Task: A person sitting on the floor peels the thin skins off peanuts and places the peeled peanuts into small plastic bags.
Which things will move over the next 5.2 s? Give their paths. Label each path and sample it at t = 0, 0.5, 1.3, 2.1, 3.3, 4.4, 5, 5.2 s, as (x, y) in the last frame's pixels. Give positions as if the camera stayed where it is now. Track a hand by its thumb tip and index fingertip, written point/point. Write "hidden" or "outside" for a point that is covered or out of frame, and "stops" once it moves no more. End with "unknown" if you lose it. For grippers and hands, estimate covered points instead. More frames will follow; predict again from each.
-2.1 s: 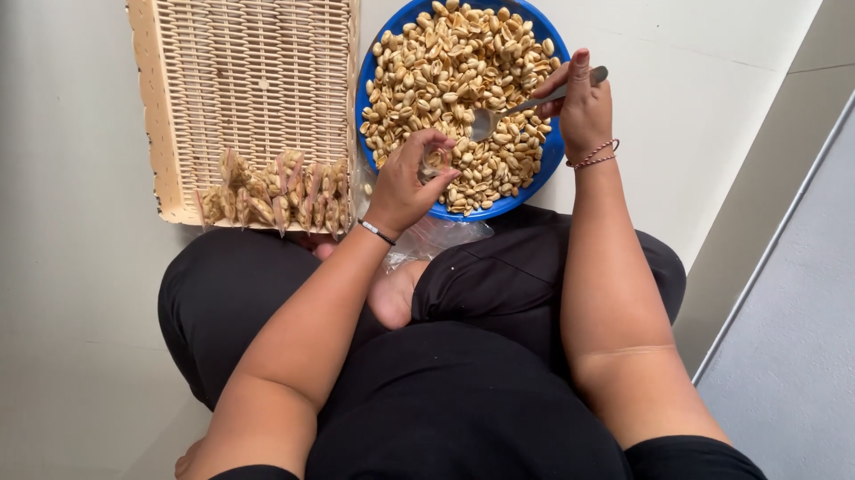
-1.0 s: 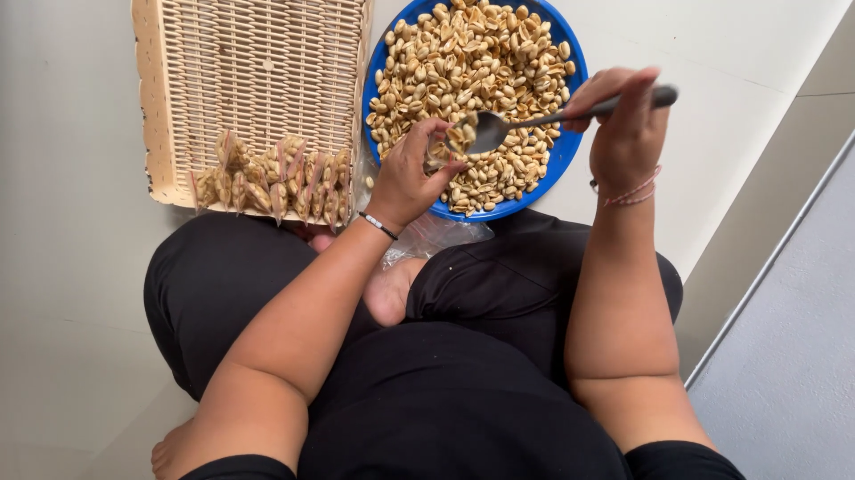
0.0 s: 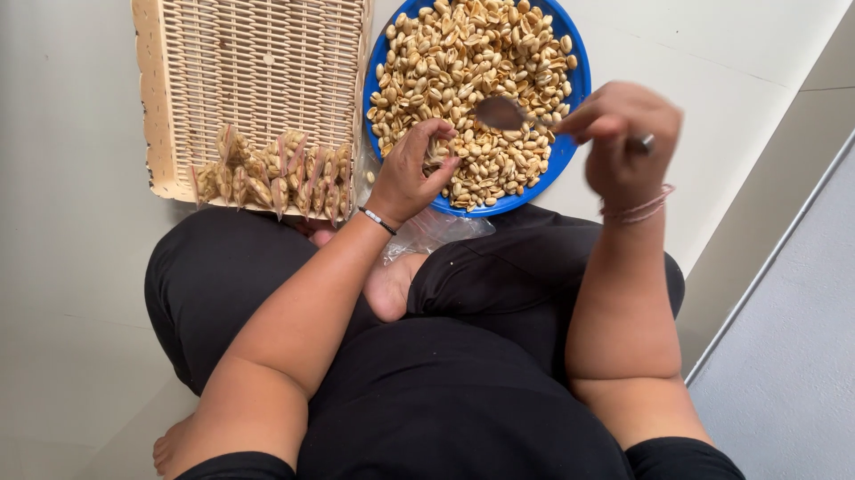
metal spoon: (554, 125) (545, 101) (519, 135) (531, 117) (501, 181) stops
small clear zip bag: (437, 153) (438, 154) (440, 150) (429, 144) (454, 130) (450, 125) (447, 135) (451, 135)
left hand: (454, 162)/(447, 127) (454, 162)/(449, 127) (453, 163)/(446, 124) (430, 166)/(444, 119) (452, 151)/(453, 144) (455, 143)/(452, 97) (461, 152)/(458, 124) (460, 140)/(456, 118)
right hand: (601, 131)/(564, 140) (604, 54)/(558, 90) (567, 125)/(536, 140) (511, 121)/(537, 121) (473, 131)/(475, 129) (461, 133)/(463, 122) (465, 140)/(464, 142) (466, 134)/(470, 134)

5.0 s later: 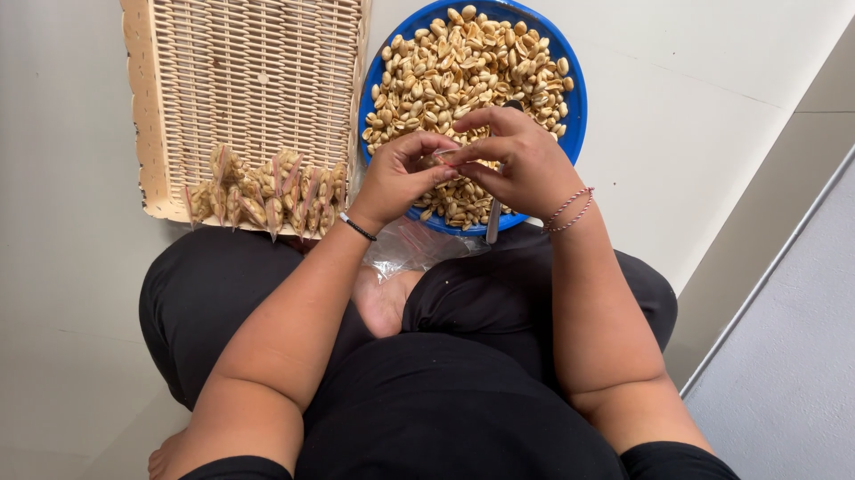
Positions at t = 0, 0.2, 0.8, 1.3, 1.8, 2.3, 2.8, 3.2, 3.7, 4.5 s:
small clear zip bag: (444, 157) (448, 158) (449, 151) (450, 152) (449, 152) (448, 152) (448, 152) (447, 150) (450, 136) (450, 140)
left hand: (457, 174)/(454, 147) (456, 162)/(452, 142) (440, 143)/(442, 130) (445, 148)/(443, 140) (445, 147)/(443, 139) (449, 150)/(448, 143) (448, 150)/(444, 146) (439, 141)/(445, 142) (453, 155)/(429, 124) (440, 158)/(432, 117)
right hand: (461, 163)/(460, 165) (462, 157)/(466, 158) (469, 156)/(475, 153) (470, 156)/(478, 159) (468, 150)/(476, 151) (462, 152)/(468, 151) (457, 145)/(461, 152) (459, 152)/(466, 153) (459, 144)/(476, 152) (456, 165)/(461, 143)

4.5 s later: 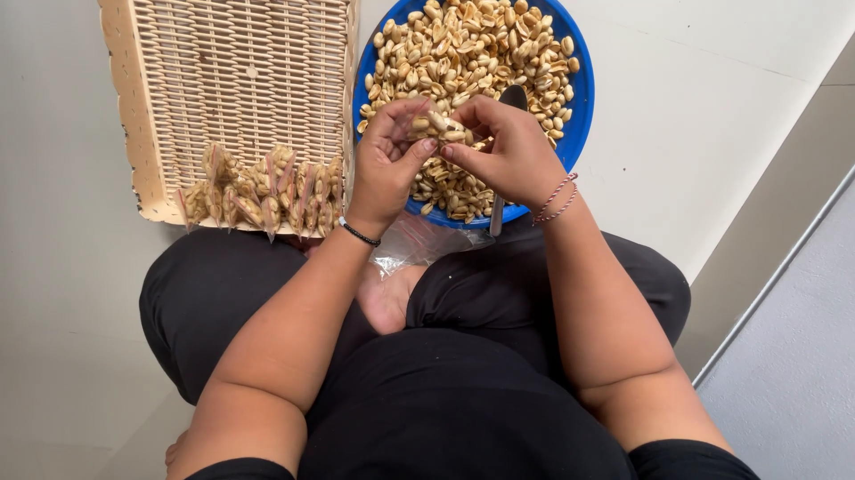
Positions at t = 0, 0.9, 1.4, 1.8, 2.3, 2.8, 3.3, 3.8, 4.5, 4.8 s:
small clear zip bag: (442, 128) (446, 129) (437, 131) (199, 115) (218, 160) (207, 154) (195, 156) (201, 179) stops
small clear zip bag: hidden hidden hidden hidden hidden hidden hidden (400, 227) (408, 229) (413, 194)
left hand: (434, 147)/(423, 104) (440, 152)/(437, 120) (435, 144)/(436, 124) (180, 112)/(172, 97) (206, 147)/(196, 138) (213, 136)/(199, 130) (199, 136)/(188, 130) (356, 225)/(350, 196) (397, 197)/(413, 178) (395, 211)/(401, 208)
right hand: (450, 154)/(454, 130) (456, 142)/(458, 129) (451, 133)/(456, 133) (429, 145)/(428, 127) (394, 212)/(391, 206) (359, 189)/(363, 183) (400, 176)/(400, 177) (409, 217)/(407, 214) (416, 225)/(419, 221) (436, 187)/(432, 187)

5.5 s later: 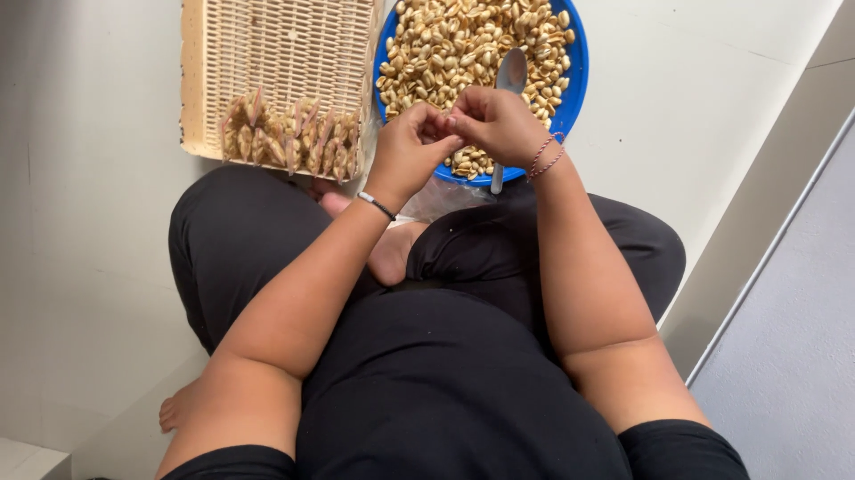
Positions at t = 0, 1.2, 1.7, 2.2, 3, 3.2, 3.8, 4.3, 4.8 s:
metal spoon: (509, 88) (509, 88) (509, 88) (509, 88) (603, 27) (622, 18) (574, 40) (568, 29) (547, 28)
small clear zip bag: (448, 129) (436, 123) (432, 124) (421, 97) (425, 96) (426, 98) (428, 99) (422, 103) (425, 108)
left hand: (456, 143)/(445, 134) (444, 158)/(446, 91) (442, 153)/(437, 112) (443, 123)/(431, 74) (446, 123)/(436, 71) (447, 124)/(434, 72) (448, 126)/(436, 75) (444, 119)/(427, 81) (439, 122)/(429, 84)
right hand: (453, 125)/(458, 130) (448, 138)/(447, 134) (449, 140)/(445, 132) (509, 154)/(534, 153) (616, 38)/(601, 58) (638, 27)/(613, 48) (593, 32)/(557, 61) (616, 19)/(570, 53) (581, 22)/(543, 54)

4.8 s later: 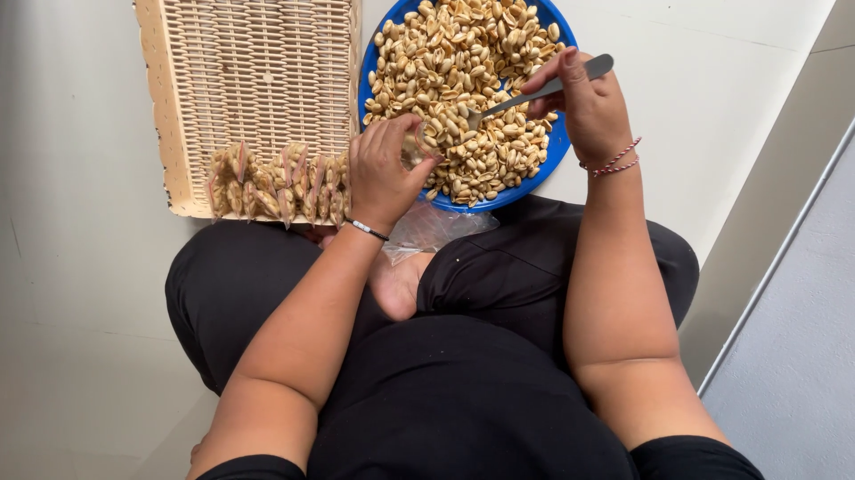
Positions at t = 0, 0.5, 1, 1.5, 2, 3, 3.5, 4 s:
metal spoon: (528, 97) (499, 114) (550, 111) (596, 104) (625, 100) (540, 85) (557, 76) (533, 93)
small clear zip bag: (417, 145) (427, 149) (450, 131) (452, 124) (441, 125) (425, 151) (430, 144) (432, 143)
left hand: (433, 157)/(419, 122) (448, 165)/(429, 126) (465, 147)/(452, 103) (477, 138)/(453, 97) (465, 136)/(445, 94) (450, 164)/(429, 122) (452, 159)/(431, 116) (451, 153)/(434, 115)
right hand: (572, 54)/(535, 83) (520, 78)/(499, 112) (529, 88)/(508, 118) (535, 104)/(536, 119) (582, 116)/(555, 132) (574, 45)/(534, 80) (626, 30)/(575, 69) (599, 54)/(550, 83)

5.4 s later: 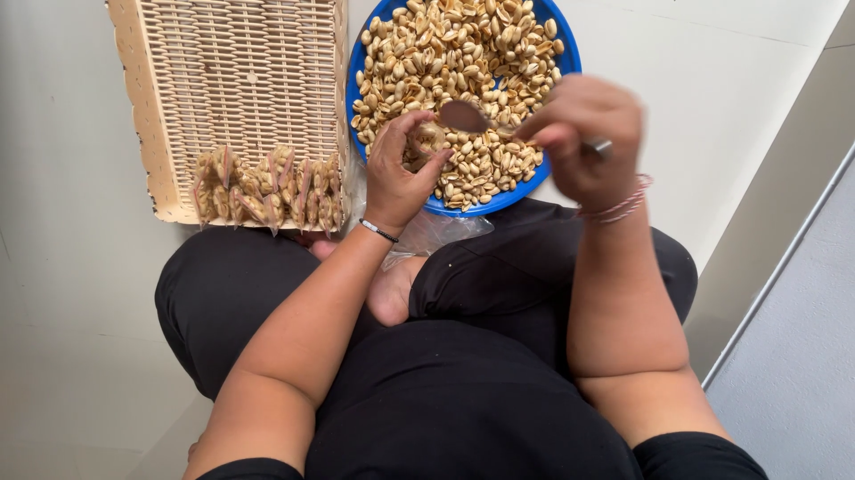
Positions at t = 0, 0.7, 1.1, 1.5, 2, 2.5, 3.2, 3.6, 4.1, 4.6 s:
metal spoon: (514, 132) (527, 85) (532, 81) (550, 74) (528, 103) (533, 100) (487, 147) (481, 116) stops
small clear zip bag: (423, 141) (415, 139) (416, 139) (420, 139) (422, 142) (421, 137) (403, 157) (419, 181) (414, 169) (416, 170)
left hand: (445, 155)/(429, 116) (441, 150)/(420, 109) (441, 151)/(420, 112) (440, 153)/(420, 111) (444, 158)/(425, 114) (438, 149)/(416, 107) (394, 138)/(404, 131) (417, 165)/(425, 160) (399, 153)/(401, 152) (411, 155)/(414, 158)
right hand: (540, 135)/(523, 147) (562, 45)/(532, 79) (597, 30)/(553, 65) (642, 27)/(577, 58) (587, 65)/(541, 93) (590, 88)/(550, 103) (505, 192)/(483, 190) (439, 177)/(434, 160) (427, 159)/(430, 157) (429, 162)/(433, 159)

